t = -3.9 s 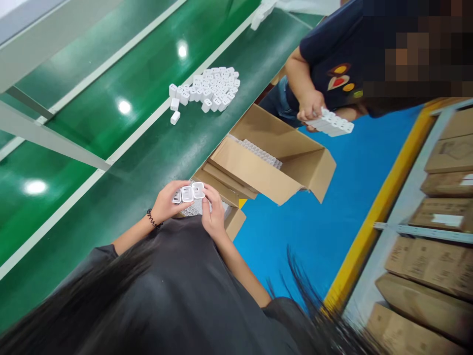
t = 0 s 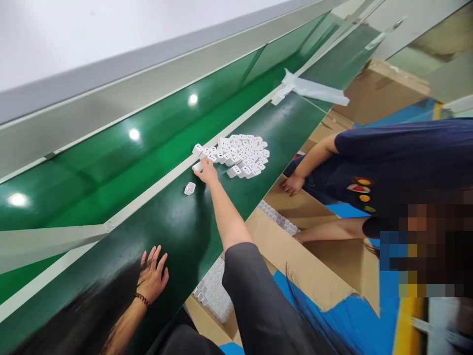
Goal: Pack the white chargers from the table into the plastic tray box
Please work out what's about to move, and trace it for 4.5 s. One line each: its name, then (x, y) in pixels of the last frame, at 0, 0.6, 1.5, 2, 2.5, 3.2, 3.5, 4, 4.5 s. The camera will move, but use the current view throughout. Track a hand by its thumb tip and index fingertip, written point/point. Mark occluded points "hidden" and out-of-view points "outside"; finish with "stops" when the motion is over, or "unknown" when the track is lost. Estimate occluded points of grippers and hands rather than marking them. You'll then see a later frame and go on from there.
pair of white chargers: (197, 168) (192, 192) stops
bunch of four white chargers: (206, 153) (206, 153) (198, 155) (210, 242) (181, 290) (165, 274) (165, 273) (167, 274) (159, 270)
left hand: (163, 267)/(168, 253) (163, 265)/(166, 253) (166, 265)/(167, 253) (164, 268)/(162, 252) (181, 319)/(169, 287) (154, 286)/(150, 271) (156, 280)/(155, 271) (155, 277)/(158, 275) (153, 280)/(150, 270)
right hand: (197, 172)/(200, 160) (202, 183)/(204, 170) (195, 157)/(199, 146) (228, 231)/(207, 229) (201, 288)/(192, 275) (180, 276)/(177, 268) (178, 278)/(177, 268) (179, 272)/(180, 263) (172, 268)/(175, 257)

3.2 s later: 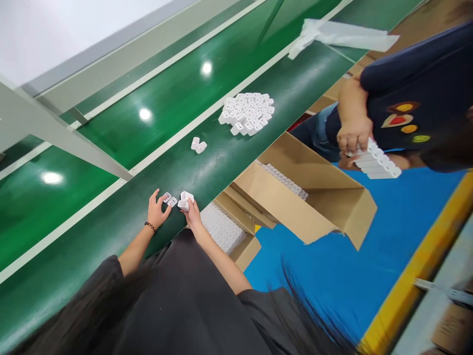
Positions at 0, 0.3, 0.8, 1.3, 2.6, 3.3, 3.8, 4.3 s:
pair of white chargers: (199, 146) (199, 146) (199, 146) (199, 146) (199, 146) (197, 143) (195, 169) (231, 214)
bunch of four white chargers: (178, 200) (178, 201) (180, 202) (174, 199) (167, 196) (167, 194) (161, 182) (186, 203)
left hand: (170, 205)/(167, 197) (172, 203)/(171, 199) (171, 201)/(173, 202) (170, 203)/(167, 198) (166, 198)/(162, 189) (171, 200)/(169, 188) (154, 177)/(162, 174) (175, 188)/(192, 186)
right hand: (189, 198)/(187, 197) (187, 199)/(187, 197) (188, 196)/(189, 195) (183, 195)/(185, 191) (178, 207)/(174, 200) (201, 144)/(196, 140) (194, 168)/(192, 166) (230, 212)/(225, 202)

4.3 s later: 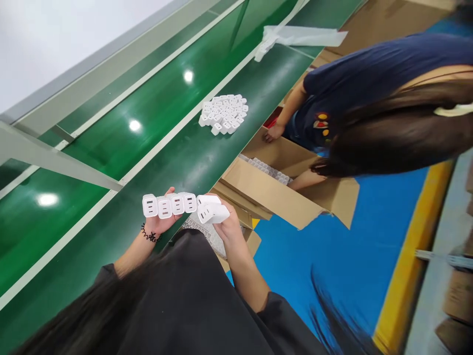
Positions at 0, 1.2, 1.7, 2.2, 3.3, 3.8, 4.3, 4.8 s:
pair of white chargers: (212, 209) hidden (231, 246) (224, 243) hidden hidden hidden hidden
bunch of four white chargers: (170, 205) (210, 246) (204, 232) (206, 225) hidden hidden hidden hidden
row of white chargers: hidden hidden hidden hidden hidden (230, 122) (226, 127) (203, 158)
left hand: (157, 191)/(176, 189) (212, 242)/(205, 234) (204, 233)/(200, 224) (207, 225)/(203, 216) (208, 186)/(209, 181) (194, 165)/(192, 159) (194, 167)/(192, 160) (190, 165)/(190, 160)

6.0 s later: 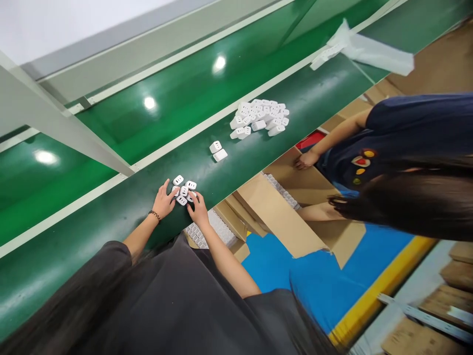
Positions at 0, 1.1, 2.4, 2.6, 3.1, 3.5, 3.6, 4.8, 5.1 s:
white charger: (182, 200) (182, 199) (182, 199) (182, 199) (182, 199) (182, 199) (182, 199) (206, 196) (206, 193)
left hand: (173, 199)/(179, 188) (170, 178)/(171, 174) (189, 191)/(186, 180) (175, 176)/(170, 179) (168, 172)/(168, 170) (164, 181)/(163, 175) (164, 183)/(163, 177) (159, 187)/(157, 179) (159, 186)/(157, 179)
right hand: (189, 204)/(188, 191) (200, 189)/(199, 184) (195, 197)/(199, 184) (201, 187)/(197, 189) (199, 177)/(198, 176) (195, 189)/(197, 183) (195, 192)/(197, 184) (199, 200)/(206, 188) (199, 194)/(206, 190)

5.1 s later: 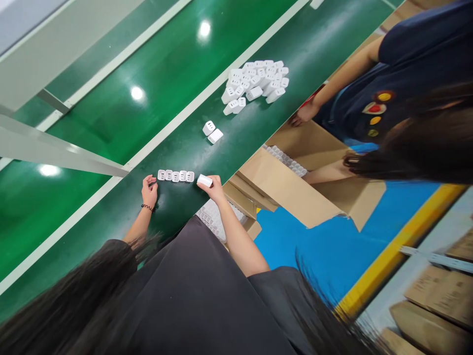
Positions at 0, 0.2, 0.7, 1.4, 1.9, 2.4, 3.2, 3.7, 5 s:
row of white chargers: (176, 176) (176, 176) (176, 176) (177, 176) (187, 189) (212, 212) (249, 245) (278, 275) (213, 220)
white charger: (205, 181) (207, 182) (198, 178) (194, 175) (240, 205) (257, 229) (292, 266) (316, 296) (226, 228)
left hand: (155, 184)/(152, 176) (158, 184)/(153, 175) (160, 185)/(154, 175) (175, 177)/(169, 174) (169, 179)/(178, 180) (186, 190)/(199, 199) (228, 217)/(234, 225) (260, 252)/(261, 253) unknown
right hand: (198, 185)/(204, 179) (202, 185)/(204, 178) (194, 186)/(198, 172) (186, 174)/(192, 164) (236, 193)/(227, 178) (257, 215)/(235, 196) (301, 255)/(269, 226) (327, 284)/(296, 257) (226, 225)/(227, 224)

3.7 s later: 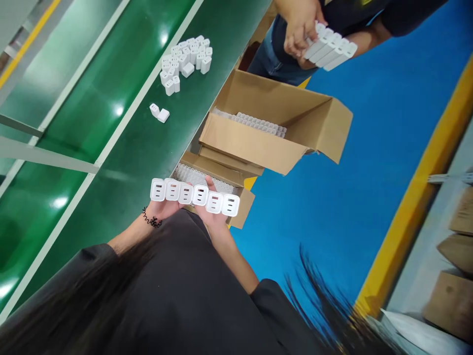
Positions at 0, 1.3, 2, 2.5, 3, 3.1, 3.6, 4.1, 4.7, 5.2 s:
row of white chargers: (190, 194) (201, 201) (205, 194) (199, 195) hidden hidden hidden hidden hidden hidden
white charger: (231, 205) (218, 204) hidden hidden hidden hidden hidden hidden hidden hidden
right hand: (222, 186)/(207, 178) (215, 202)/(216, 201) (209, 198)/(209, 193) (204, 198)/(202, 191) (204, 177)/(206, 169) (184, 147)/(189, 136) (166, 115)/(170, 113) (166, 105)/(171, 104) (164, 103)/(164, 108) (164, 92)/(167, 86)

